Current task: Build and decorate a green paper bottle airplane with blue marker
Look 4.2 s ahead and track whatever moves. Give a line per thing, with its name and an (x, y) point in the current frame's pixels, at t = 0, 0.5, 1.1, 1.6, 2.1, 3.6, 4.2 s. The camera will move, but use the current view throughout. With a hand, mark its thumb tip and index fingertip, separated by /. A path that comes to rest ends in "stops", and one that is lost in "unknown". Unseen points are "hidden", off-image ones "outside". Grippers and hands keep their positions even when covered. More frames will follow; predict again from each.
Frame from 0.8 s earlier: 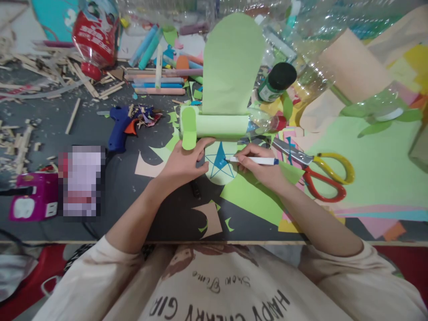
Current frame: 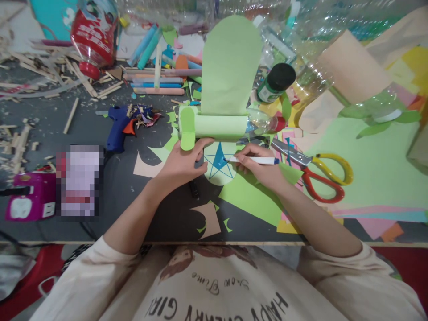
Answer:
white marker with blue end: (253, 160) (255, 161) (257, 170) (241, 176) (240, 180) stops
right hand: (234, 158)/(238, 164) (234, 160)/(238, 167) (235, 165)/(237, 172) (225, 173)/(227, 176) (223, 179)/(225, 183) (225, 177)/(226, 181) (224, 179)/(225, 185)

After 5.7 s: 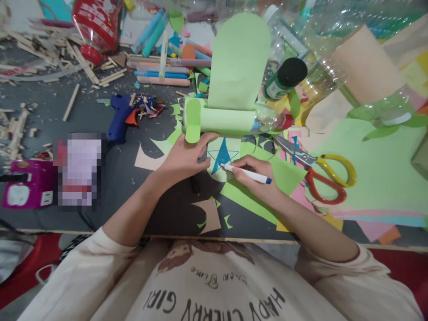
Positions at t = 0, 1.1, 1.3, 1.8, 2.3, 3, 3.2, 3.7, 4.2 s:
white marker with blue end: (246, 173) (248, 174) (248, 175) (246, 174) (259, 167) (241, 153) (238, 156) stops
right hand: (230, 169)/(232, 175) (231, 170)/(233, 177) (231, 170)/(233, 178) (230, 170)/(234, 176) (238, 160)/(241, 166) (224, 151)/(224, 152) (222, 155)/(223, 157) stops

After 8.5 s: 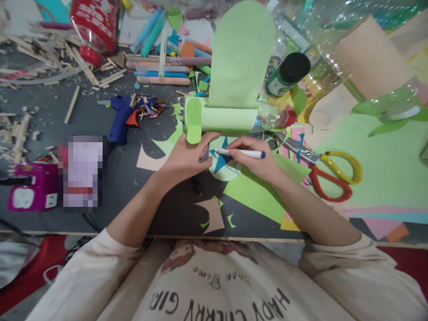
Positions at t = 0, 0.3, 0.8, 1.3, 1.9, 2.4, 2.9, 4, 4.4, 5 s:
right hand: (226, 152)/(227, 155) (227, 151)/(228, 155) (229, 152)/(230, 155) (228, 152)/(231, 156) (227, 154)/(230, 158) (230, 154)/(234, 159) stops

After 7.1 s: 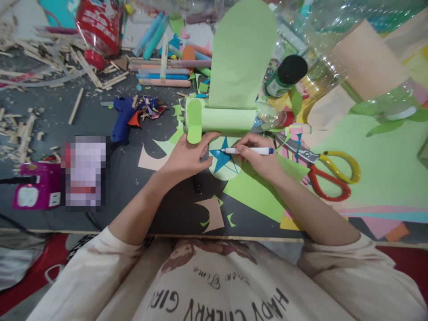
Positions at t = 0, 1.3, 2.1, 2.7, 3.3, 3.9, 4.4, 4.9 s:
white marker with blue end: (249, 151) (262, 145) (263, 145) (261, 145) (255, 151) (260, 146) (259, 147) (263, 145)
right hand: (234, 149)/(236, 155) (250, 140)/(246, 143) (241, 142)/(244, 147) (238, 141)/(239, 147) (235, 148)/(234, 154) (234, 144)/(238, 150) (236, 147)/(239, 152) (239, 148)/(242, 153)

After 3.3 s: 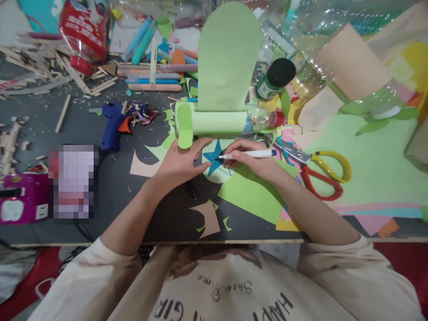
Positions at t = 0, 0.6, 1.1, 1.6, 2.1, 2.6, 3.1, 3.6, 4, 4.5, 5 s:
white marker with blue end: (247, 155) (253, 149) (252, 150) (256, 148) (258, 162) (258, 166) (255, 168) (262, 162) (253, 169) (256, 169) (257, 163)
right hand: (228, 153)/(228, 158) (227, 148)/(232, 153) (230, 151)/(233, 156) (233, 151)/(236, 156) (237, 159)/(238, 158) (236, 163)/(237, 165) (235, 165)/(237, 168) (240, 158)/(242, 162) (234, 166)/(235, 169) (236, 164)/(236, 165) (238, 160)/(239, 162)

